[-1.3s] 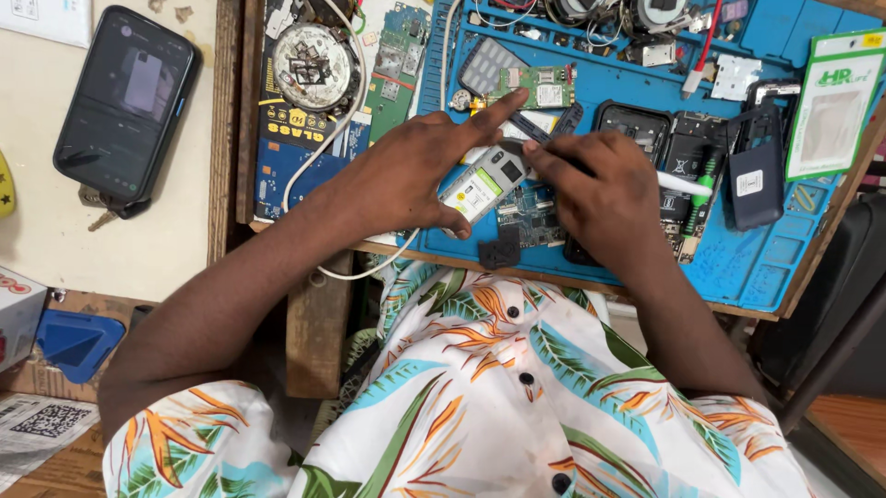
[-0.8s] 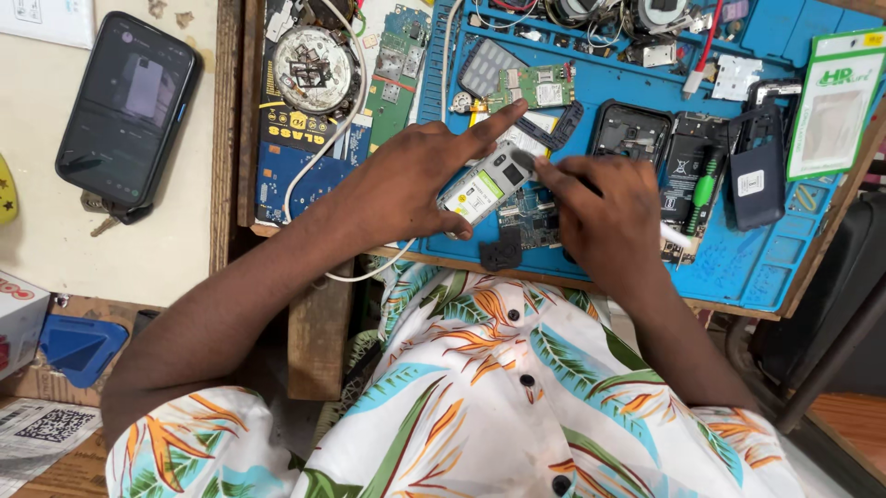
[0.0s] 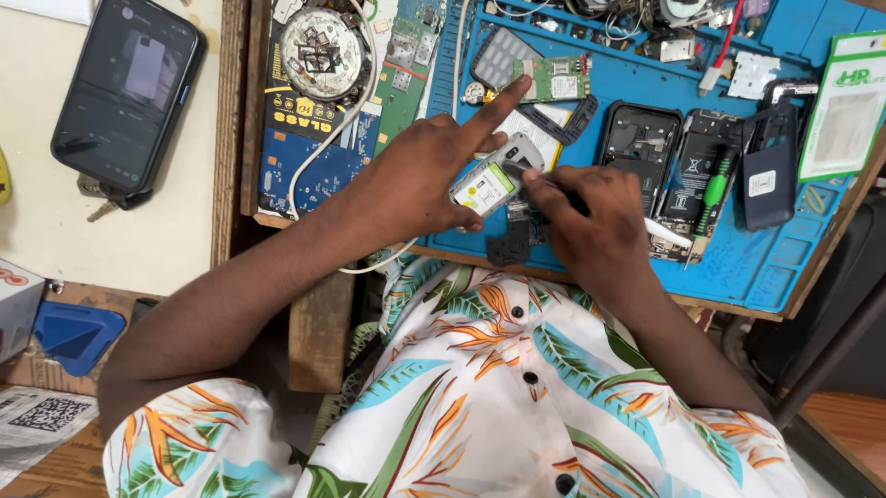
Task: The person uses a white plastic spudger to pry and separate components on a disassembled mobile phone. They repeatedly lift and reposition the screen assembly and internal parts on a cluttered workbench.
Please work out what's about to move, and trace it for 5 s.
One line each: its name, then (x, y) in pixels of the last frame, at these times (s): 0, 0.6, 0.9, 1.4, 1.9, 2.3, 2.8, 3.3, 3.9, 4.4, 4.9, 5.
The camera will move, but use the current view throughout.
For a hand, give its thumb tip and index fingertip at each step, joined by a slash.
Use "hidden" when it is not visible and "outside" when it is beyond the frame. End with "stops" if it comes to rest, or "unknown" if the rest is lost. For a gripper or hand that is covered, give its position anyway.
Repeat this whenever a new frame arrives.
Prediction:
small grey phone with green-labelled battery: (494, 177) (498, 177) (503, 183) (502, 223) (496, 221) (499, 225) (498, 224) (499, 224) (512, 227) (510, 225) (529, 215) (527, 210)
white-handled pry tool: (648, 225) (649, 229) (675, 242) (700, 232) (678, 233) (653, 172) (655, 158) (626, 138) (685, 156) (716, 199) (729, 226) (727, 227)
left hand: (477, 228)/(520, 75) (479, 228)/(526, 80) (467, 222)/(540, 118) (461, 195)/(545, 182) (494, 265)/(549, 145) (497, 269)/(541, 115) (501, 271)/(542, 119) (500, 272)/(545, 121) (497, 272)/(548, 130) (502, 263)/(525, 108) (520, 243)/(544, 121) (521, 237)/(543, 147)
right hand: (553, 200)/(524, 165) (560, 201)/(529, 168) (578, 216)/(551, 183) (599, 213)/(570, 195) (576, 246)/(548, 230) (554, 197)/(522, 180) (555, 199)/(522, 172) (550, 192)/(525, 177) (572, 189)/(537, 172) (619, 209)/(591, 190) (626, 201)/(613, 195) (626, 204)/(613, 196)

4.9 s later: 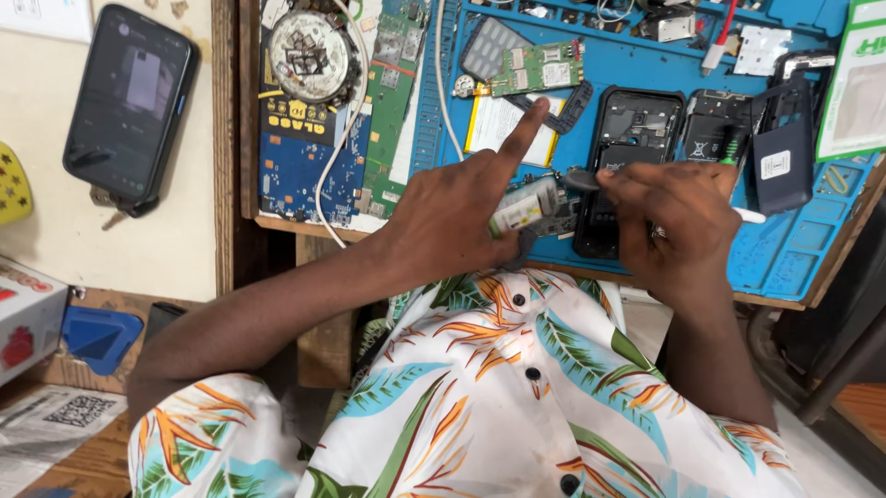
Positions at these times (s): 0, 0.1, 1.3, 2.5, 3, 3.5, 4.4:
small grey phone with green-labelled battery: (522, 208) (520, 202) (516, 193) (494, 207) (493, 198) (517, 209) (510, 152)
white-handled pry tool: (738, 213) (735, 214) (666, 197) (682, 180) (672, 176) (625, 199) (566, 168)
left hand: (515, 237)/(532, 109) (515, 230)/(532, 136) (532, 213)/(554, 155) (528, 226)/(541, 192) (527, 224)/(531, 192) (523, 227)/(531, 191) (521, 163)/(520, 136)
right hand: (627, 188)/(611, 183) (626, 192)/(611, 185) (608, 193)/(583, 176) (544, 208)/(523, 201) (549, 205)/(519, 194) (582, 204)/(545, 190) (581, 171)/(561, 156)

